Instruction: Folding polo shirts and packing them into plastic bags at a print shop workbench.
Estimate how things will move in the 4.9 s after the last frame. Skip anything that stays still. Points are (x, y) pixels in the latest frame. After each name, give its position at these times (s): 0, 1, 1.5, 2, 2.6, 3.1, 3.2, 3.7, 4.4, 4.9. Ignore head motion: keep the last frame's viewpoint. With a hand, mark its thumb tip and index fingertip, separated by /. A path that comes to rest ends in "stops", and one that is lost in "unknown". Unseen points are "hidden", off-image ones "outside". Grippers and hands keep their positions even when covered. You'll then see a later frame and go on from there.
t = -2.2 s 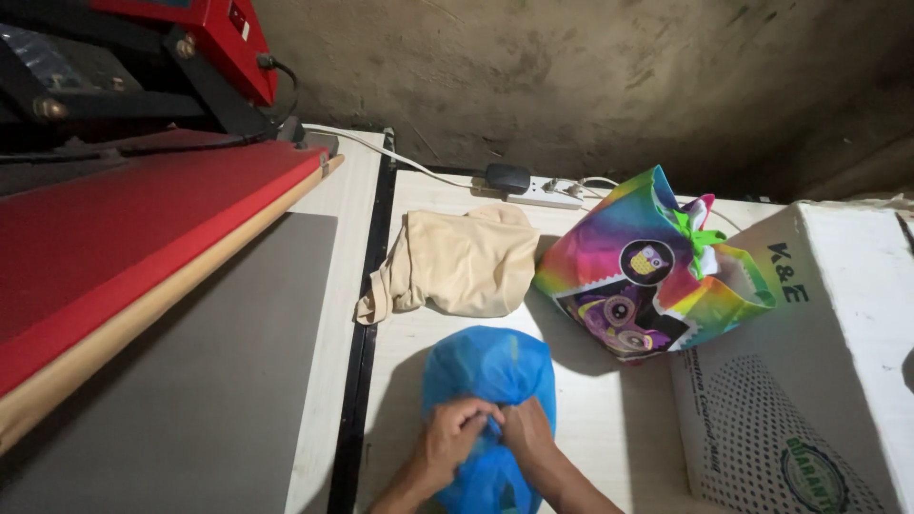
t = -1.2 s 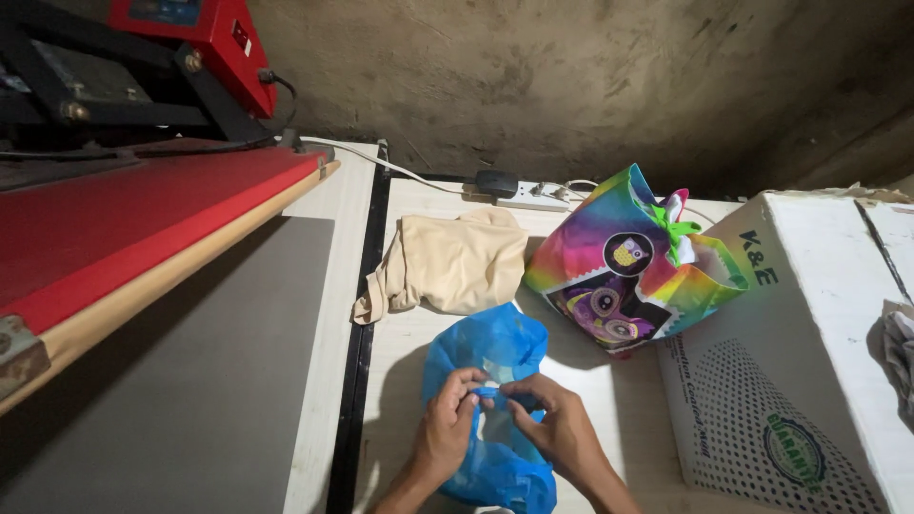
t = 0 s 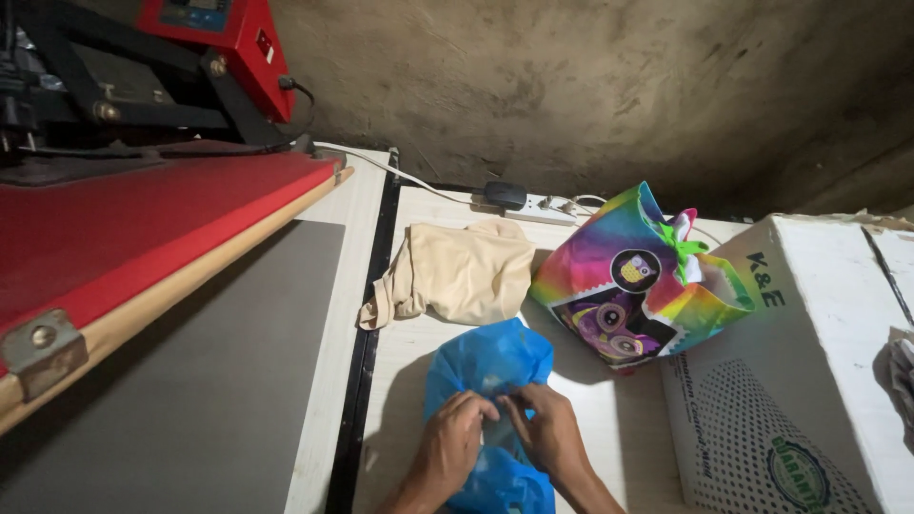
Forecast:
left hand: (481, 417)/(489, 416) (483, 426)/(489, 416) (482, 399)/(476, 400) (478, 416)/(477, 407) (471, 434)/(474, 417) (475, 432)/(469, 426) (475, 428)/(467, 429) (476, 418)/(474, 415) (479, 418)/(478, 402) (482, 412)/(474, 406)
right hand: (503, 403)/(507, 393) (498, 402)/(493, 406) (499, 421)/(497, 415) (496, 427)/(489, 404) (491, 420)/(487, 410) (496, 407)/(498, 408) (494, 405)/(499, 407) (496, 390)/(502, 394) (497, 416)/(494, 406) (498, 405)/(493, 393)

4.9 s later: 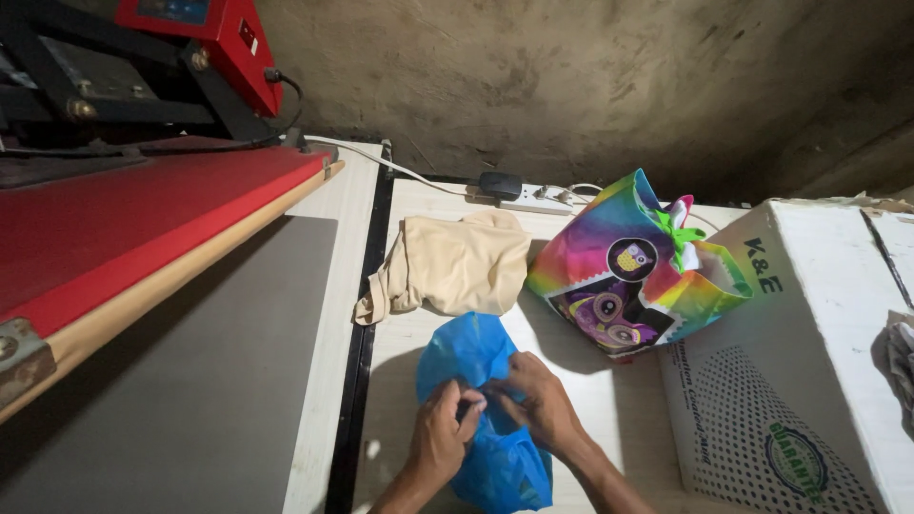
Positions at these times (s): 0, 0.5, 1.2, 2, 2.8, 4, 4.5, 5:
blue plastic bag: (483, 410) (485, 409) (481, 407) (485, 410) (485, 409) (503, 409) (454, 401) (366, 362)
left hand: (481, 404)/(474, 398) (476, 392)/(473, 390) (478, 398)/(474, 392) (472, 411)/(472, 407) (477, 427)/(480, 421) (504, 422)/(497, 391) (470, 394)/(459, 383) unknown
right hand: (498, 398)/(492, 385) (507, 414)/(495, 399) (498, 399)/(489, 394) (494, 411)/(484, 392) (505, 398)/(508, 391) (560, 421)/(555, 412) (499, 442)/(497, 382) (430, 352)/(424, 325)

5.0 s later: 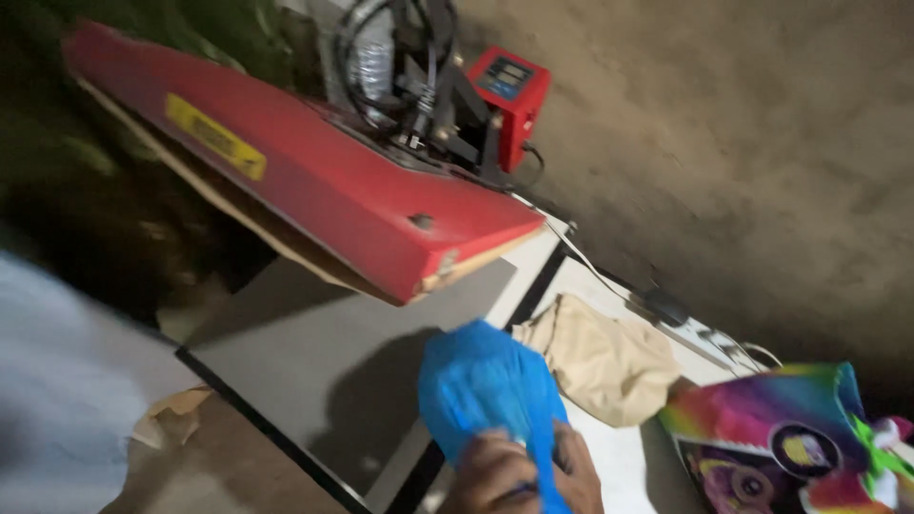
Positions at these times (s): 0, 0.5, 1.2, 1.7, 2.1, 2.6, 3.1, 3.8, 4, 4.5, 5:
blue plastic bag: (490, 410) (356, 301) (412, 323) (393, 285) stops
rainbow tote bag with green handles: (793, 450) (793, 450) (793, 450) (793, 450) (752, 504) outside outside outside outside outside outside
right hand: (539, 435)/(542, 407) (423, 303)/(413, 275) (434, 306)/(417, 293) (746, 498)/(803, 472) outside outside outside outside outside outside outside

